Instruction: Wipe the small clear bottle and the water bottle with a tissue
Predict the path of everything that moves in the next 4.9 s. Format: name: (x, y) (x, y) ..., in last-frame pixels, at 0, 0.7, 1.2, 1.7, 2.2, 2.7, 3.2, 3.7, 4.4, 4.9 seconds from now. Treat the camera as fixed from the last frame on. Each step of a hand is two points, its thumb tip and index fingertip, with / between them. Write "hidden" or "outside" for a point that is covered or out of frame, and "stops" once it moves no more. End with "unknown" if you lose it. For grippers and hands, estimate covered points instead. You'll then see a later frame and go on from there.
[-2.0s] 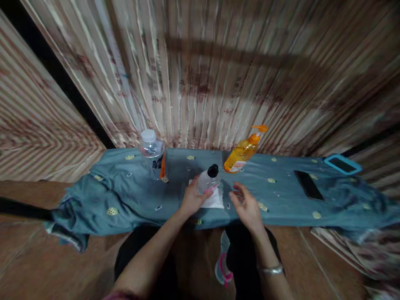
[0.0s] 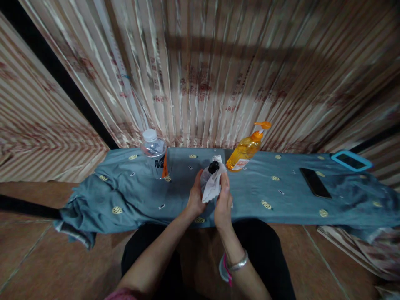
white tissue: (213, 182) (219, 181) (217, 181) (217, 176) (223, 183) (220, 183) (222, 184) (229, 181) (225, 183) (216, 185)
left hand: (214, 191)/(204, 171) (211, 193)/(205, 170) (217, 190)/(210, 173) (223, 189)/(216, 172) (214, 192)/(210, 173) (215, 189)/(211, 175) (215, 190)/(210, 171) (218, 191)/(204, 166) (218, 189)/(209, 170) unknown
right hand: (225, 186)/(220, 170) (214, 186)/(225, 170) (216, 184)/(225, 169) (220, 180)/(226, 164) (228, 181)/(225, 171) (220, 188)/(229, 173) (229, 171)/(219, 166) (226, 167)/(218, 169) (233, 171)/(222, 168) (224, 180)/(226, 168)

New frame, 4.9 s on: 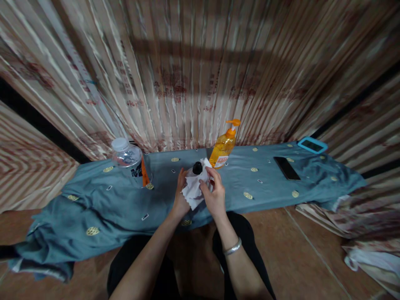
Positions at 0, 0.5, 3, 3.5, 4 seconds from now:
white tissue: (194, 187) (196, 184) hidden (202, 200) (224, 194)

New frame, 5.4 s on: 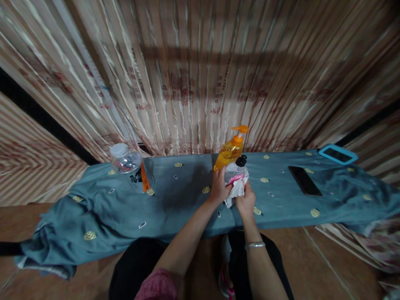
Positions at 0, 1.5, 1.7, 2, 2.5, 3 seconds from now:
white tissue: (236, 188) (209, 227) (210, 224) (198, 207) (172, 173) (183, 180)
water bottle with white cap: (130, 168) (129, 172) (133, 171) (166, 190) (176, 193) (173, 192)
left hand: (233, 183)/(228, 166) (144, 175)/(107, 170) (150, 176)/(121, 166) (177, 200)/(158, 181) (183, 213)/(171, 188) (183, 208)/(168, 184)
right hand: (240, 184)/(239, 177) (215, 240)/(211, 227) (213, 233)/(209, 232) (206, 209)/(202, 218) (178, 176)/(171, 179) (179, 193)/(180, 179)

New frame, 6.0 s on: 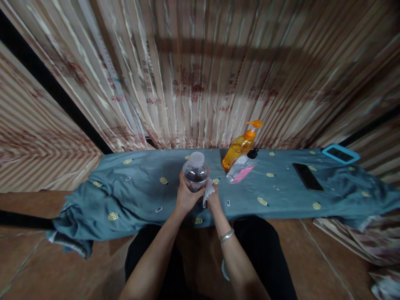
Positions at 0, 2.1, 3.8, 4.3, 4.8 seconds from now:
white tissue: (208, 191) (203, 187) (192, 194) (202, 209) (194, 188)
water bottle with white cap: (196, 174) (194, 173) (174, 170) (159, 169) (145, 169)
left hand: (205, 189)/(187, 169) (199, 189)/(185, 170) (186, 185)/(173, 173) unknown
right hand: (206, 177)/(200, 179) (205, 169)/(198, 170) (194, 184)/(188, 184) (205, 202)/(204, 198) (208, 202)/(206, 184)

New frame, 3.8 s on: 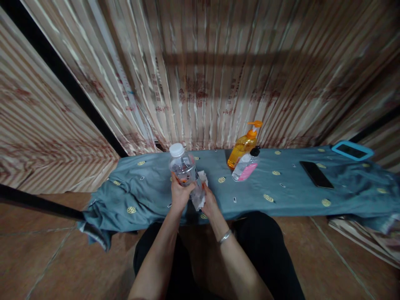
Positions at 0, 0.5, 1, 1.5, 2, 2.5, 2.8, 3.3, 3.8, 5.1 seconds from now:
white tissue: (199, 190) (208, 202) (200, 185) (198, 184) (200, 184) (204, 185) (201, 185) (212, 167) (177, 167) (175, 192)
water bottle with white cap: (182, 167) (169, 168) (157, 168) (153, 167) (152, 168) (155, 168) (155, 168) (157, 168) (155, 167) (150, 165)
right hand: (201, 180)/(195, 181) (211, 195)/(211, 193) (215, 197)/(212, 181) (209, 185)/(209, 186) (208, 178)/(208, 176) (200, 194)/(196, 184) (204, 192)/(199, 182) (216, 170)/(215, 168) (180, 173)/(181, 167) (181, 202)/(179, 192)

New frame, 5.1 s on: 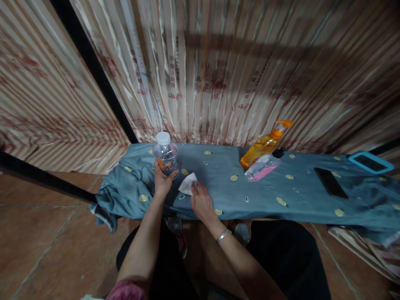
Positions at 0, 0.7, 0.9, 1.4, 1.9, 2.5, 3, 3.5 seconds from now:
white tissue: (188, 184) (227, 168) (221, 159) (178, 162) (223, 159) (194, 164) (191, 195) (243, 192)
right hand: (194, 195)/(192, 185) (233, 175)/(231, 172) (224, 165)/(224, 165) (183, 168)/(181, 165) (228, 166)/(227, 164) (199, 173)/(197, 169) (202, 205)/(196, 194) (248, 203)/(248, 194)

